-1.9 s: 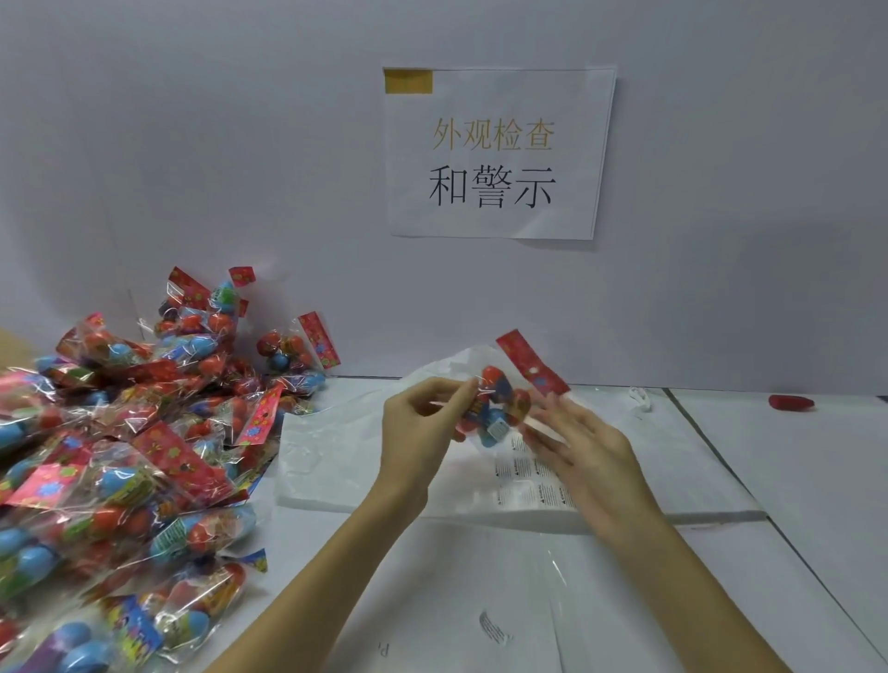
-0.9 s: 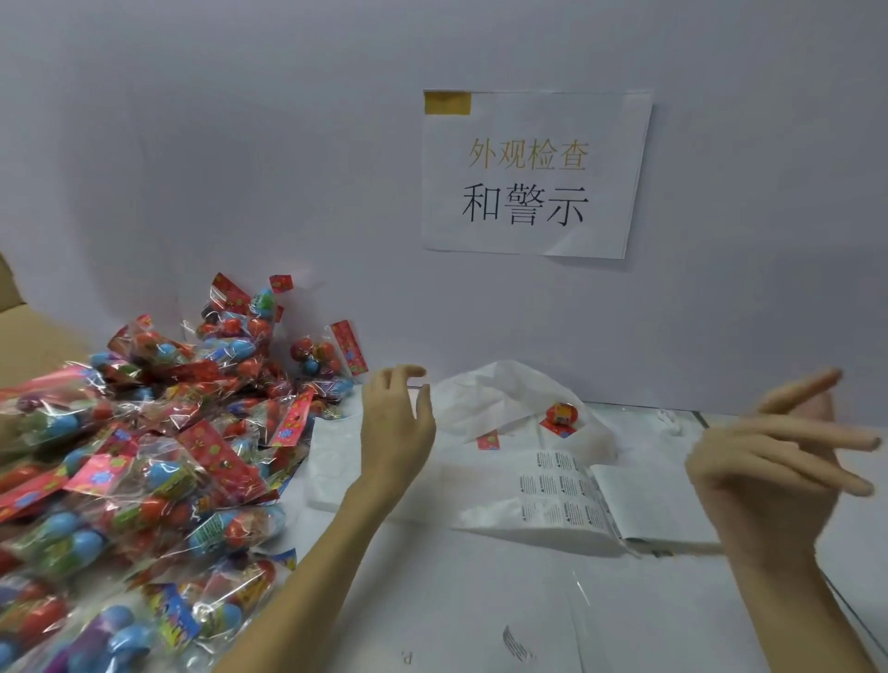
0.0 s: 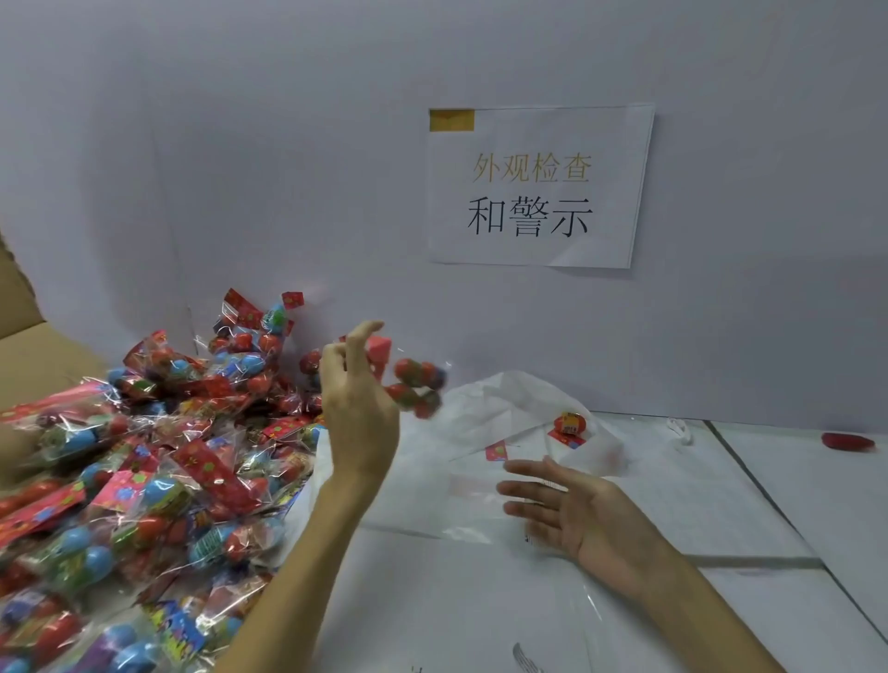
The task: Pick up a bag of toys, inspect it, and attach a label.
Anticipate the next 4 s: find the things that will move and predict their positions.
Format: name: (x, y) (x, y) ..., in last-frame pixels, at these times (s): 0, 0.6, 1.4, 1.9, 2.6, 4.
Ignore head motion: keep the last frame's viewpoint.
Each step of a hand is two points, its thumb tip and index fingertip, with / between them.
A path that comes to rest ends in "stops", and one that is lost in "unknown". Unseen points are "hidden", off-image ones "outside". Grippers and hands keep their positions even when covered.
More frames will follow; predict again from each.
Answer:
clear bag of mostly red toy eggs: (408, 380) (533, 452) (540, 487) (536, 471) (541, 436) (544, 430)
left hand: (369, 368)/(375, 327) (511, 411)/(517, 417) (524, 423)/(529, 441) (503, 401)/(506, 419) (493, 384)/(517, 395) (506, 410)/(510, 428)
right hand: (539, 459)/(502, 469) (565, 429)/(546, 421) (573, 424)/(537, 434) (551, 441)/(538, 437) (605, 411)/(536, 439) (577, 429)/(558, 419)

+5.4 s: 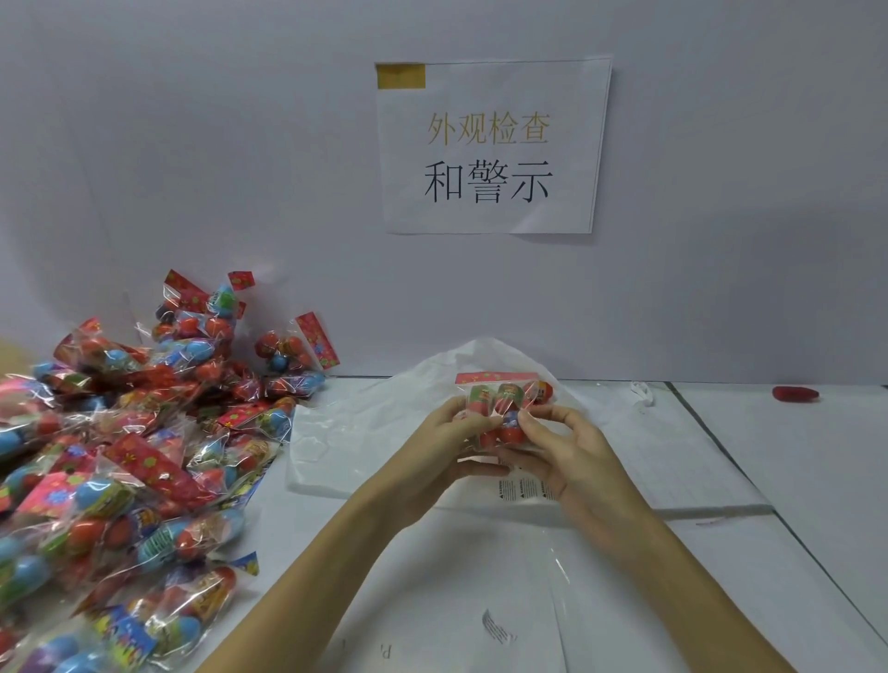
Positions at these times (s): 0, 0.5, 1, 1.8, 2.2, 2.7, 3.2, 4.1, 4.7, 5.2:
clear bag of mostly red toy eggs: (497, 408) (437, 389) (479, 407) (486, 417) (485, 421) (485, 420) (456, 388) (478, 381) (472, 381) (479, 411)
small white label: hidden hidden hidden hidden hidden hidden (540, 405) (513, 412) (504, 411) (514, 434)
left hand: (503, 423)/(505, 411) (455, 397)/(427, 327) (514, 475)/(503, 442) (491, 458)/(504, 450) (485, 455)/(496, 455) (486, 458)/(498, 452) (474, 424)/(486, 414) (479, 425)/(488, 348) (508, 402)/(474, 333) (498, 387)/(426, 322)
right hand: (521, 410)/(519, 409) (505, 469)/(500, 413) (527, 440)/(519, 438) (511, 461)/(507, 458) (523, 465)/(509, 447) (517, 472)/(506, 459) (554, 403)/(555, 399) (516, 413)/(541, 374) (537, 402)/(563, 377) (522, 413)/(508, 418)

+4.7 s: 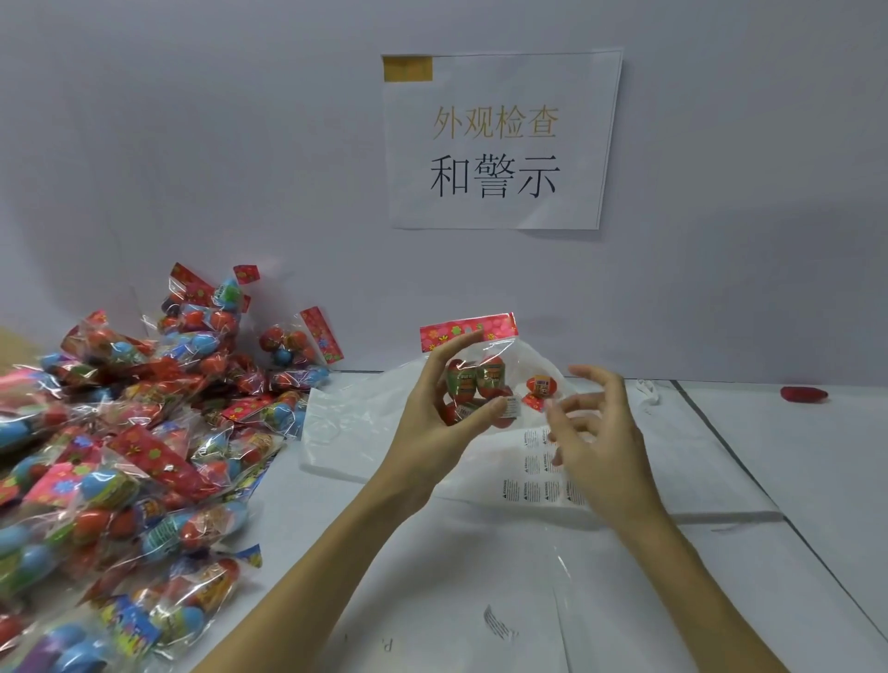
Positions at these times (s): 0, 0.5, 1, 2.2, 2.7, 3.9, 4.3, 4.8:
clear bag of mostly red toy eggs: (476, 377) (483, 407) (492, 405) (531, 389) (529, 390) hidden hidden hidden
clear bag of mostly blue toy eggs: hidden hidden hidden hidden hidden hidden (274, 347) (488, 394)
small white label: (508, 408) (518, 431) (526, 422) (535, 388) (540, 389) hidden hidden hidden
left hand: (512, 399)/(479, 329) (502, 384)/(431, 317) (453, 356)/(443, 360) (515, 413)/(510, 382) (527, 422)/(518, 411) (299, 413)/(283, 396) (274, 387)/(273, 334) (496, 404)/(482, 353)
right hand: (542, 400)/(568, 374) (526, 410)/(512, 414) (543, 405)/(525, 433) (547, 410)/(520, 387) (556, 396)/(521, 383) (628, 370)/(591, 363) (525, 415)/(485, 433) (533, 395)/(501, 383)

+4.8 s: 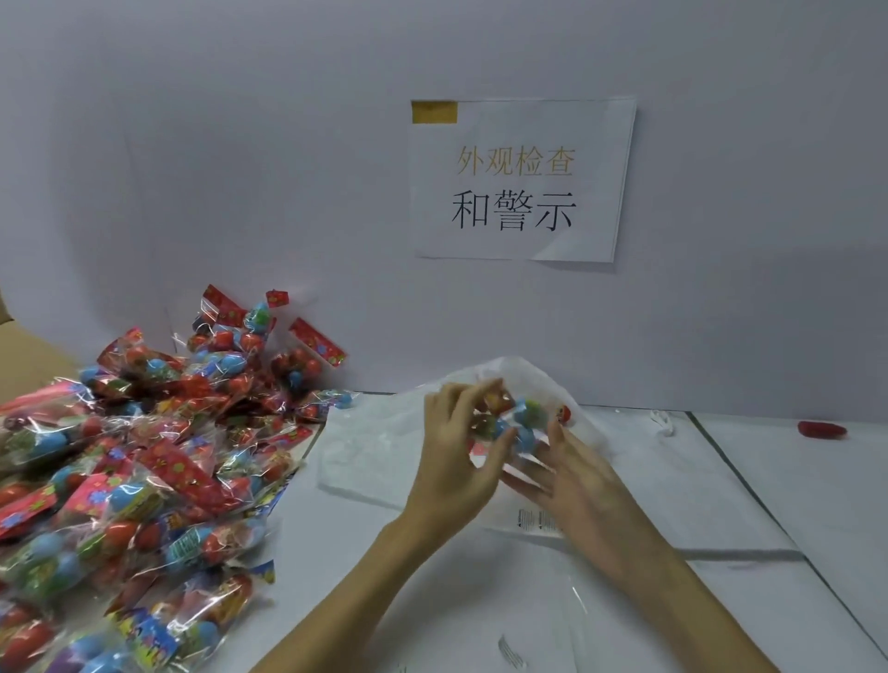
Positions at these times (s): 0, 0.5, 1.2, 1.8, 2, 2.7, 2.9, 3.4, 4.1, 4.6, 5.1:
clear bag of mostly blue toy eggs: (505, 420) (516, 449) (510, 451) (504, 450) (513, 445) (505, 483) (503, 459) (492, 467) (485, 405) (502, 440) (496, 443)
left hand: (513, 430)/(500, 380) (484, 407)/(487, 422) (506, 408)/(504, 415) (496, 407)/(496, 413) (494, 403)/(498, 404) (495, 404)/(504, 433) (468, 397)/(479, 414) (484, 412)/(490, 413) (479, 416)/(477, 388) (530, 531)/(530, 476) (513, 517)/(514, 487)
right hand: (549, 423)/(518, 410) (553, 422)/(548, 413) (562, 429)/(544, 471) (545, 431)/(525, 426) (561, 422)/(532, 420) (554, 424)/(517, 462) (525, 454)/(514, 443) (523, 460)/(503, 446) (548, 445)/(541, 424) (524, 520)/(523, 472) (524, 505)/(514, 475)

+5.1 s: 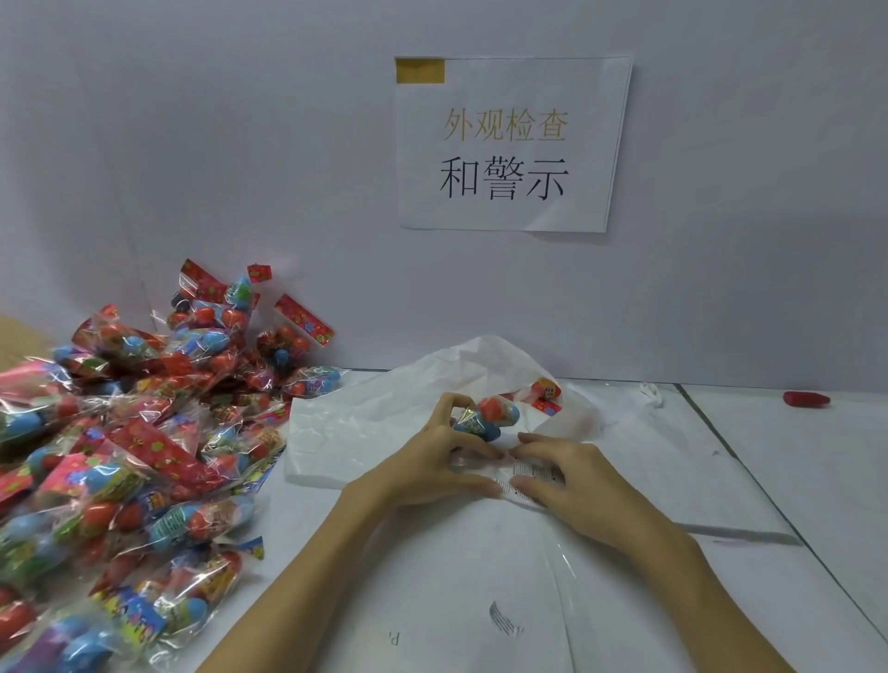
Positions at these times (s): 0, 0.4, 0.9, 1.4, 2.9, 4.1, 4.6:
clear bag of mostly blue toy eggs: (487, 416) (486, 414) (491, 409) (490, 400) (461, 377) (491, 385) (482, 385)
small white label: hidden hidden hidden hidden (533, 415) (524, 408) (514, 409)
left hand: (504, 488)/(505, 459) (499, 475)/(500, 454) (503, 473)/(500, 450) (495, 453)/(494, 448) (472, 397)/(475, 388) (509, 395)/(506, 375) (517, 407)/(493, 378)
right hand: (515, 477)/(505, 448) (499, 484)/(496, 454) (519, 478)/(515, 446) (517, 460)/(518, 451) (536, 411)/(534, 403) (538, 403)/(547, 386) (549, 405)/(565, 396)

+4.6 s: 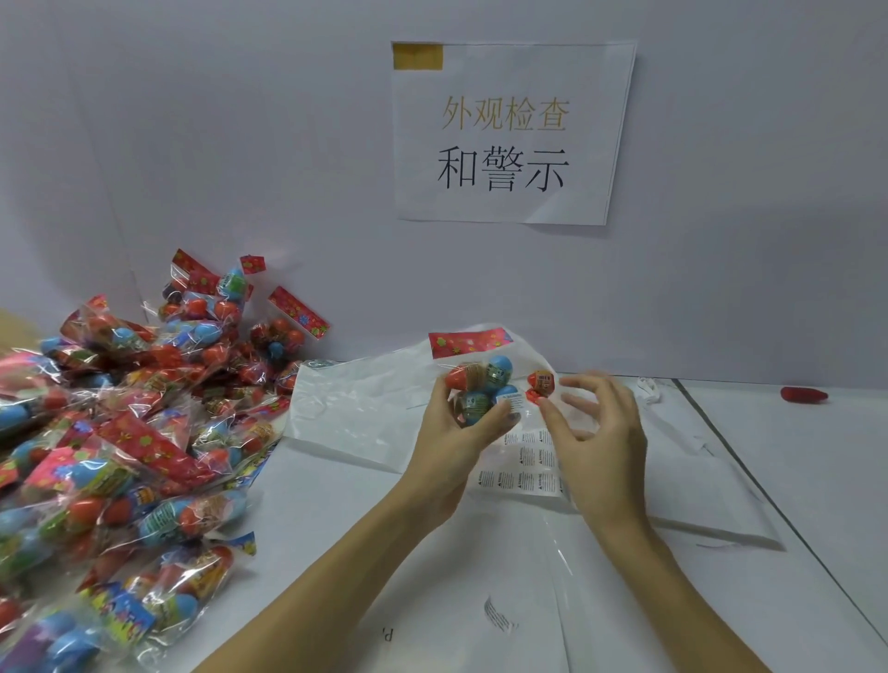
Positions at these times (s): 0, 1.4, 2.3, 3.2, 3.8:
clear bag of mostly blue toy eggs: (479, 380) (491, 382) (524, 395) hidden hidden
left hand: (514, 403)/(490, 372) (495, 375)/(491, 377) (502, 379)/(513, 382) (359, 382)/(354, 354) (276, 414)/(266, 393)
right hand: (547, 400)/(563, 391) (548, 388)/(521, 395) (515, 414)/(529, 379) (665, 356)/(629, 338) (559, 385)/(515, 394)

